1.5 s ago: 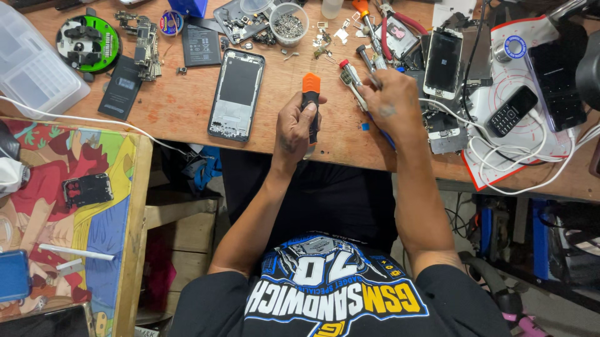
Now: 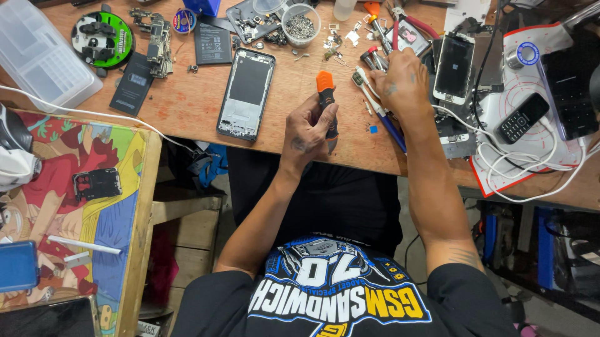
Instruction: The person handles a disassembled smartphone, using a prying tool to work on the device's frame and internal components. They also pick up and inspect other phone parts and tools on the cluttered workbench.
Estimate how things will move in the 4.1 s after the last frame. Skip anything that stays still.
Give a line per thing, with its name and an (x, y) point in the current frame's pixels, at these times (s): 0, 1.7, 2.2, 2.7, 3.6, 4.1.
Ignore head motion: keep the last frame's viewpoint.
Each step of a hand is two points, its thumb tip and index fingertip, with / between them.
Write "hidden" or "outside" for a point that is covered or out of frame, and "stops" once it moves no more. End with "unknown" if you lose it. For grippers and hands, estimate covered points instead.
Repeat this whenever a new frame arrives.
orange and black prying tool: (327, 105) (316, 120) stops
round blue screwdriver holder: hidden outside outside outside (288, 110) (286, 110)
red-capped screwdriver: (378, 60) (308, 36) (312, 29) (329, 33) (360, 79) (339, 110)
black-capped screwdriver: (368, 62) (297, 37) (302, 31) (317, 33) (348, 74) (284, 106)
metal tweezers: hidden (304, 79) (307, 72) (344, 59) (368, 109) (366, 122)
left hand: (337, 104)/(335, 89) outside unknown
right hand: (375, 73)/(391, 66) (298, 54)/(300, 49) (302, 47)/(303, 42) (317, 48)/(321, 44) (342, 90)/(347, 85) (329, 118)/(328, 109)

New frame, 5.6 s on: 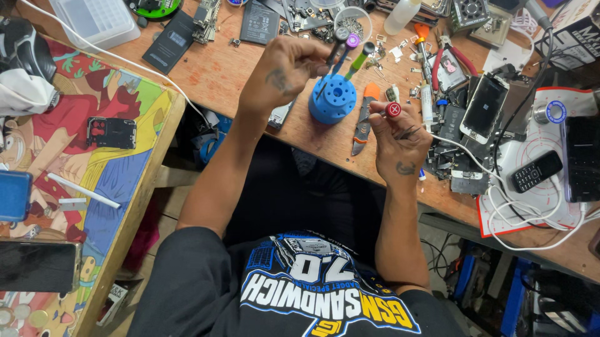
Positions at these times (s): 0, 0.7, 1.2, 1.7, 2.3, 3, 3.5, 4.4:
red-capped screwdriver: (391, 110) (388, 107) (388, 106) (373, 92) (356, 93) (327, 66) stops
black-capped screwdriver: (336, 46) (319, 58) (326, 74) (354, 51) stops
metal tweezers: (407, 132) (405, 133) (406, 132) (390, 121) hidden hidden (366, 141) (351, 114)
left hand: (331, 69)/(335, 59) (320, 76)/(320, 73) (319, 89)/(323, 79) (317, 98)/(316, 92) (330, 116)/(321, 97) (350, 132)/(343, 115) (334, 126)/(329, 121) (355, 112)/(317, 64)
right hand: (372, 113)/(375, 104) (367, 115)/(373, 103) (370, 114)/(375, 102) (352, 99)/(360, 92) (339, 100)/(346, 88) (357, 137)/(352, 115) (374, 147)/(376, 136) (353, 123)/(361, 112)

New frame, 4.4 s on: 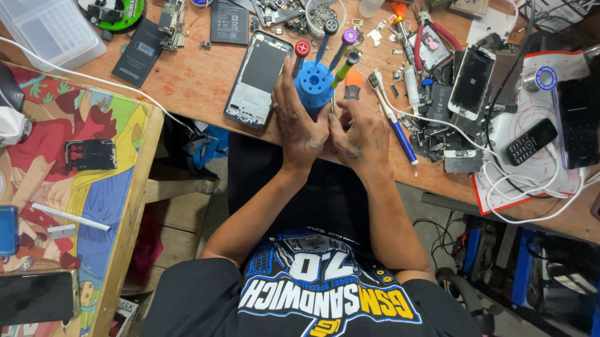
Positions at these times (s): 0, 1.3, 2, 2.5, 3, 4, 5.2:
round blue screwdriver holder: (314, 86) (313, 84) (289, 71) stops
metal tweezers: (333, 105) (324, 119) stops
blue and white toothbrush: (393, 119) (389, 93) (289, 108) (80, 2) hidden hidden hidden
left hand: (332, 105)/(284, 59) (319, 109)/(297, 89) (325, 125)/(319, 105) (206, 35)/(192, 21) outside outside (308, 91)/(309, 80)
right hand: (331, 116)/(339, 103) (382, 95)/(392, 84) (317, 118)/(325, 96) (282, 119)/(283, 98) (153, 53)/(144, 25) (133, 29)/(124, 7) (322, 95)/(325, 80)

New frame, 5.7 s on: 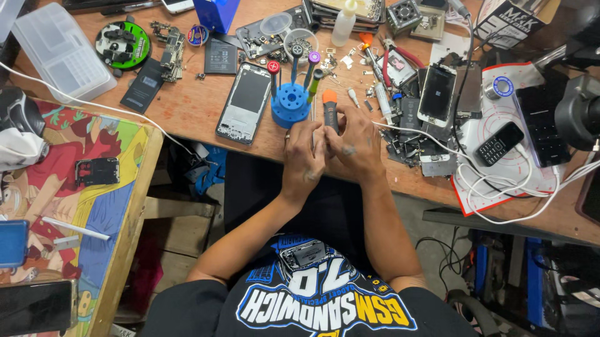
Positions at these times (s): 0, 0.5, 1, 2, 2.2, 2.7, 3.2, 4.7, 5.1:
orange and black prying tool: (330, 114) (334, 112) (363, 106) (340, 104) (338, 106) (338, 107) (343, 102) (355, 103) (354, 103)
small orange tool cap: (367, 39) (367, 39) (367, 39) (371, 38) (369, 37) (375, 82) (384, 132) (384, 128) (381, 127)
left hand: (320, 137)/(319, 124) (323, 136)/(322, 117) (319, 132)/(318, 128) (342, 115)/(339, 117) (342, 115)/(338, 117) (344, 116)/(339, 117) (348, 111)/(343, 110) (363, 112)/(362, 114) (360, 113)/(359, 114)
right hand: (327, 129)/(338, 109) (332, 126)/(340, 107) (361, 120)/(368, 99) (362, 37)/(381, 44) (361, 40)/(378, 44) (379, 76)/(374, 69) (386, 133)/(379, 130) (378, 136)/(390, 125) (375, 135)/(385, 125)

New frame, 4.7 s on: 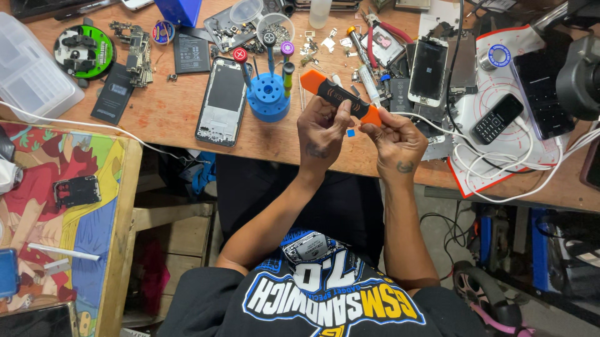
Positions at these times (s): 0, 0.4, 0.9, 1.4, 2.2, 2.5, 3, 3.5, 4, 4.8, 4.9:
orange and black prying tool: (337, 95) (336, 95) (337, 95) (342, 104) (328, 103) (290, 105) (264, 101) (279, 107) stops
small orange tool cap: (371, 117) (368, 117) (365, 119) (336, 145) (323, 142) (293, 147) (272, 142) (276, 141) stops
round blue screwdriver holder: (269, 96) (269, 96) (269, 96) (269, 96) (251, 85) (176, 92) (163, 103) stops
red-capped screwdriver: (243, 64) (243, 64) (243, 64) (243, 64) (214, 52) (121, 64) (110, 82) (95, 89) stops
black-capped screwdriver: (270, 49) (270, 49) (270, 49) (270, 49) (246, 30) (147, 40) (131, 54) (116, 61) stops
orange-capped screwdriver: (357, 44) (357, 44) (357, 44) (357, 44) (357, 44) (357, 44) (357, 44) (357, 44) (353, 41) (299, 72) (271, 99)
left hand: (347, 103)/(346, 105) (345, 104)/(343, 105) (347, 104)/(346, 102) (316, 114)/(304, 107) (279, 95)/(225, 64) (208, 96)/(141, 76) (195, 105)/(122, 92) (250, 129)/(243, 117) (288, 119)/(286, 106) (273, 119)/(266, 105) (268, 120)/(261, 109)
right hand: (367, 125)/(378, 112) (364, 125)/(373, 113) (360, 128)/(371, 117) (335, 135)/(339, 119) (319, 136)/(325, 120) (289, 139)/(292, 123) (262, 134)/(268, 118) (277, 133)/(285, 110) (340, 66)/(343, 61) (299, 89)/(303, 80) (276, 111)/(280, 101)

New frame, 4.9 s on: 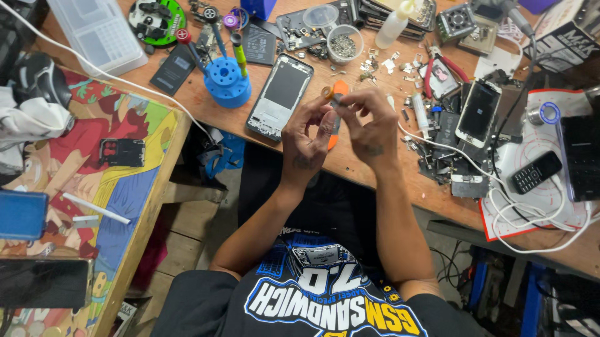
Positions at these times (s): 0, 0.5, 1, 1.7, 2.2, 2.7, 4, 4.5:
orange-capped screwdriver: (334, 97) (193, 92) (147, 87) (148, 66) (195, 77) (196, 67) (205, 51) (205, 51)
left hand: (334, 115)/(329, 103) (204, 95)/(200, 86) (162, 87)/(158, 80) (158, 72)/(157, 60) (205, 81)/(204, 75) (212, 79)/(206, 71) (338, 126)/(342, 107) (335, 125)/(335, 113)
right hand: (339, 109)/(347, 100) (310, 115)/(314, 108) (309, 116)/(313, 110) (283, 124)/(285, 116) (272, 125)/(273, 117) (290, 121)/(293, 114) (375, 98)/(382, 90) (406, 105)/(415, 97)

